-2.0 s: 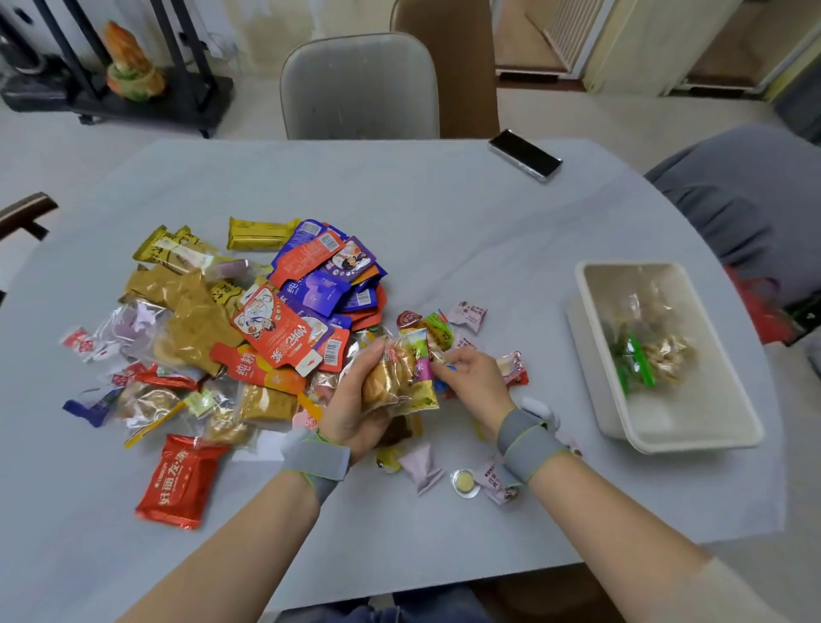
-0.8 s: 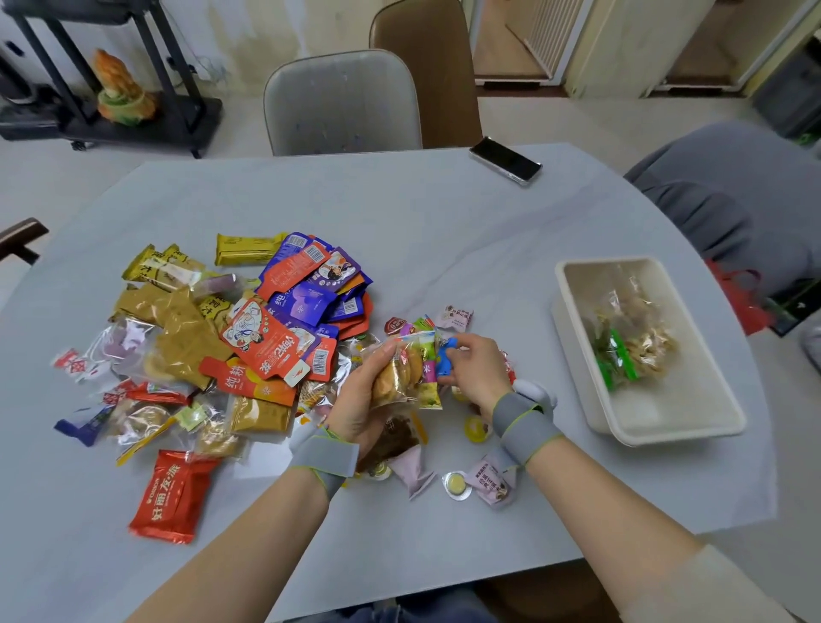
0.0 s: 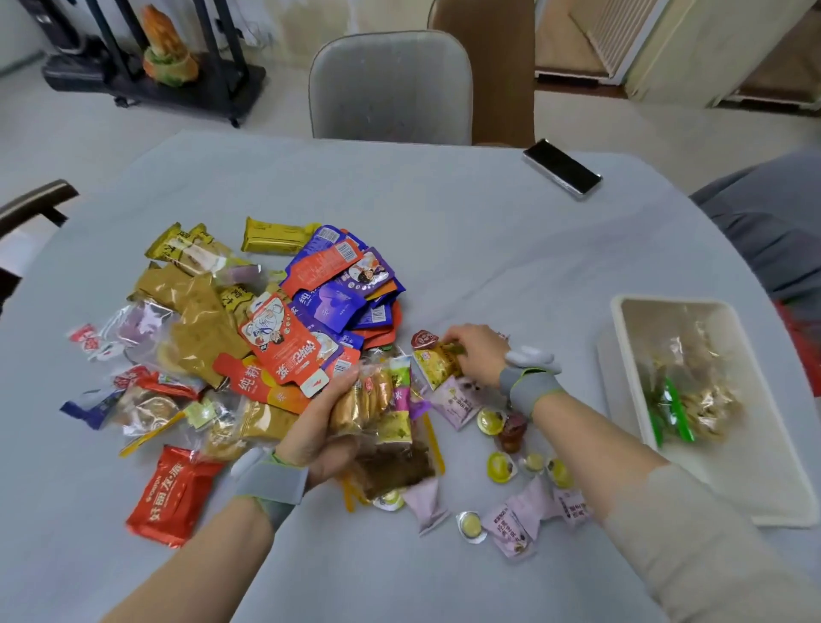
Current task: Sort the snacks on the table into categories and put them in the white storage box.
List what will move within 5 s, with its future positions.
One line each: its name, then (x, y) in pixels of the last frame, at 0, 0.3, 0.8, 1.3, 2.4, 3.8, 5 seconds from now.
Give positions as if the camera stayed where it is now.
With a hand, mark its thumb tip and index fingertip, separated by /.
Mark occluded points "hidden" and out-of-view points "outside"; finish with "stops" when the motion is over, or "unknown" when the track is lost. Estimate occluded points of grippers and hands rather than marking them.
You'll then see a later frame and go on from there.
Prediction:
bunch of biscuit and green snack packets: (375, 401) (350, 395) (358, 396) (433, 369) (756, 474) (682, 471) (746, 340)
blue-edged snack packet: hidden hidden hidden hidden (818, 460) (716, 448) (800, 320)
small yellow snack packet: (436, 364) (432, 360) (439, 350) (478, 334) hidden (714, 487) (785, 324)
left hand: (370, 379)/(390, 369) (336, 370)/(362, 365) (348, 376)/(366, 363) (432, 342)/(444, 342) outside/(801, 460) (652, 472)/(721, 415) (736, 388)/(771, 289)
right hand: (464, 353)/(443, 343) (432, 375)/(432, 338) (440, 369)/(449, 355) (461, 344)/(469, 352) (772, 497)/(759, 466) (703, 457)/(703, 440) (754, 328)/(768, 324)

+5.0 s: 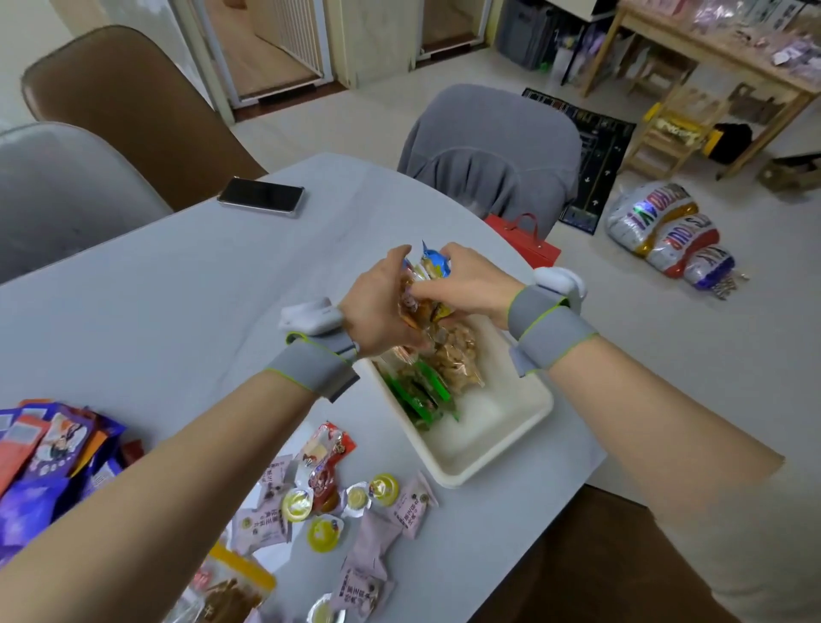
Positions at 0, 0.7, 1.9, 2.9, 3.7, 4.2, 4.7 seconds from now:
bunch of biscuit and green snack packets: (414, 298) (416, 280) (368, 315) (378, 319) (390, 319) (401, 313) (407, 310)
blue-edged snack packet: (436, 261) (430, 247) (403, 286) (401, 290) (411, 292) (418, 285) (448, 277)
small yellow snack packet: (430, 270) hidden (393, 291) (399, 299) (395, 292) (400, 284) (423, 282)
left hand: (430, 344)/(411, 244) (417, 326)/(422, 230) (392, 354)/(360, 311) (396, 343)/(372, 276) (398, 336)/(388, 315) (410, 314)/(400, 297) (402, 292)/(399, 288)
right hand: (404, 290)/(425, 273) (390, 293)/(410, 260) (375, 314)/(396, 289) (396, 335)/(402, 294) (407, 307)/(411, 291) (413, 296)/(420, 290) (436, 281)/(450, 283)

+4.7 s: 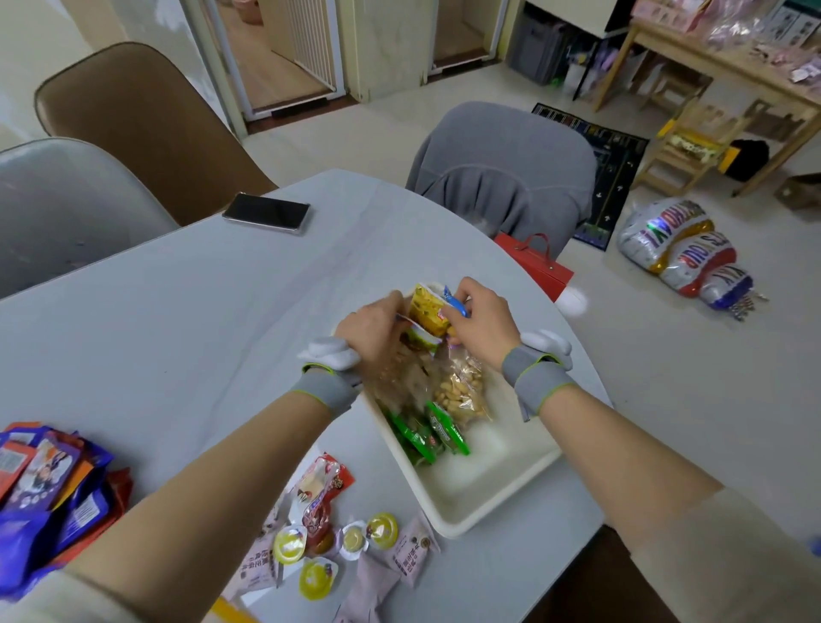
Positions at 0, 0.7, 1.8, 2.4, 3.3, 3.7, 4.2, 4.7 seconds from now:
bunch of biscuit and green snack packets: (410, 338) (410, 330) (409, 337) (388, 331) (385, 338) (382, 340) stops
blue-edged snack packet: (455, 304) (441, 285) (413, 306) (424, 317) stops
small yellow snack packet: (428, 310) (415, 319) (411, 325) (399, 307) stops
left hand: (407, 320)/(403, 315) (425, 335)/(405, 302) (421, 346)/(401, 284) (392, 345)/(366, 299) (396, 369)/(357, 311) (395, 371)/(351, 312) (386, 374)/(341, 317) (246, 524)/(236, 495)
right hand: (443, 308)/(457, 311) (446, 287)/(447, 288) (417, 304)/(412, 316) (411, 358)/(402, 358) (441, 436)/(435, 407) (458, 382)/(456, 395) (425, 364)/(411, 400) (292, 484)/(276, 470)

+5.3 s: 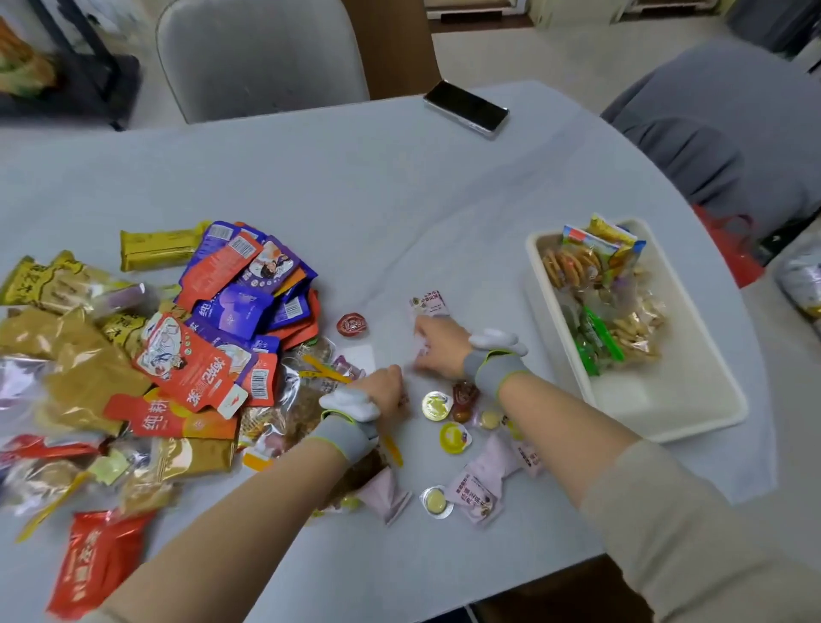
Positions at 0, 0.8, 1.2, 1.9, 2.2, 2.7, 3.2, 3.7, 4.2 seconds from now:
pink candy packet: (428, 306) (401, 316) (432, 351) (416, 416) (409, 425) (410, 427) (410, 428) (411, 429) (428, 370)
pink candy packet: (399, 392) (383, 376) (394, 396) (419, 440) (411, 456) (415, 453) (419, 450) (422, 448) (430, 408)
pink candy packet: (472, 497) (472, 497) (475, 485) (481, 462) (484, 453) (485, 465) (479, 468) (523, 456) (514, 447)
pink candy packet: (384, 495) (384, 495) (384, 495) (384, 495) (384, 495) (411, 494) (402, 496) (392, 462) (414, 419)
left hand: (408, 398)/(393, 390) (380, 363)/(392, 364) (413, 321)/(452, 348) (446, 412)/(443, 410) (446, 426)/(439, 440) (399, 511)/(413, 461) (406, 491)/(409, 474) (427, 463)/(419, 456) (449, 401)/(444, 411)
right hand: (411, 359)/(419, 342) (381, 320)/(404, 293) (408, 339)/(425, 351) (484, 496)/(460, 470) (489, 461)/(473, 402) (493, 469)/(482, 439) (522, 502)/(494, 473) (560, 482)/(532, 447) (518, 457)/(511, 423)

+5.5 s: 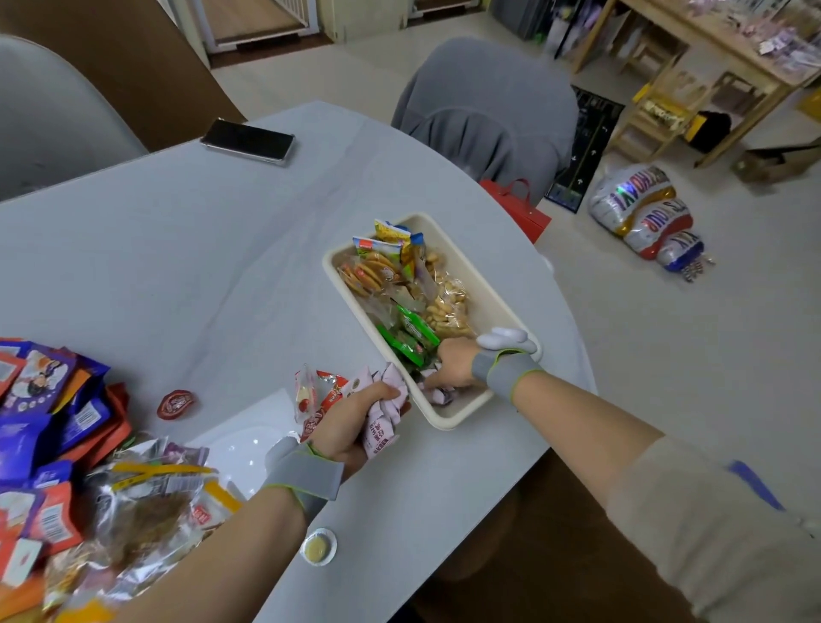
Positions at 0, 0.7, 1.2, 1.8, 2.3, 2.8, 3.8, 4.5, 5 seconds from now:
pink candy packet: (382, 392) (383, 387) (363, 376) (350, 355) (324, 363) (320, 354) (454, 335) (416, 374) (431, 376)
pink candy packet: (380, 428) (382, 423) (362, 414) (350, 390) (325, 386) (326, 373) (454, 359) hidden hidden
left hand: (401, 396)/(394, 411) (402, 394)/(398, 407) (387, 381)/(382, 407) (377, 349)/(383, 338) (347, 353)/(360, 349) (348, 348)/(337, 372) (478, 388)/(468, 360) (403, 380)/(416, 377) (419, 367)/(385, 373)
right hand: (426, 380)/(452, 379) (435, 379)/(440, 389) (432, 387)/(453, 380) (371, 421)/(349, 300) (329, 402)/(315, 344) (323, 413)/(314, 296) (437, 351)/(438, 328) (407, 375)/(425, 346) (418, 397)/(440, 362)

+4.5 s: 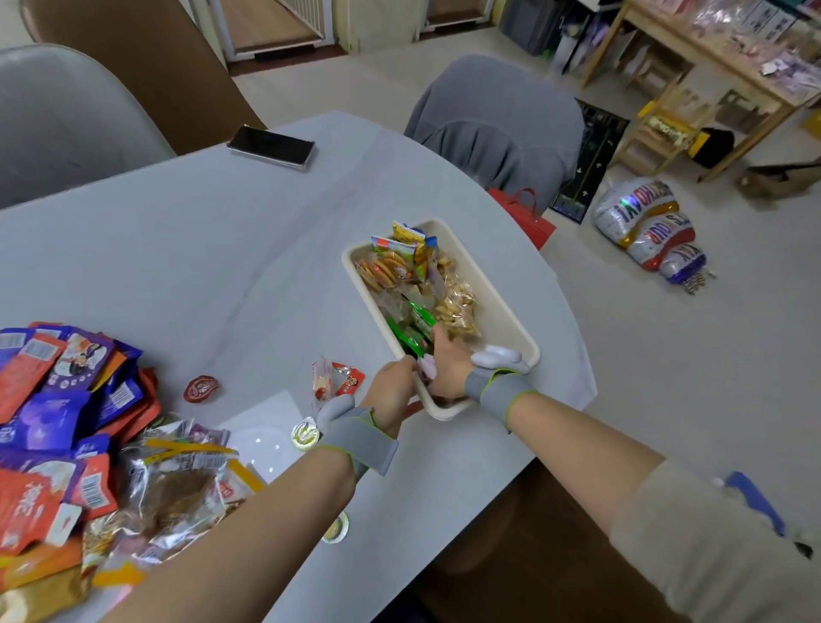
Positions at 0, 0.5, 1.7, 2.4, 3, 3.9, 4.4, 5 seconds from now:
pink candy packet: (427, 367) (441, 368) (436, 380) (449, 364) stops
red and clear wrapped snack: (337, 379) (337, 379) (337, 379) (325, 379) (316, 379) (339, 394) (366, 403) (398, 413)
yellow jelly cup: (373, 437) (373, 437) (373, 437) (373, 437) (373, 437) (373, 437) (373, 437) (372, 457)
left hand: (416, 371)/(428, 368) (430, 359)/(398, 365) (428, 387)/(427, 386) (345, 363)/(355, 368) (322, 437)/(311, 406) (343, 444)/(331, 413) (333, 454)/(340, 440) (305, 465)/(307, 448)
right hand: (418, 368)/(435, 341) (429, 387)/(450, 357) (432, 357)/(442, 376) (458, 320)/(469, 343) (338, 405)/(311, 380) (353, 391)/(334, 379) (368, 410)/(350, 398) (377, 451)/(379, 408)

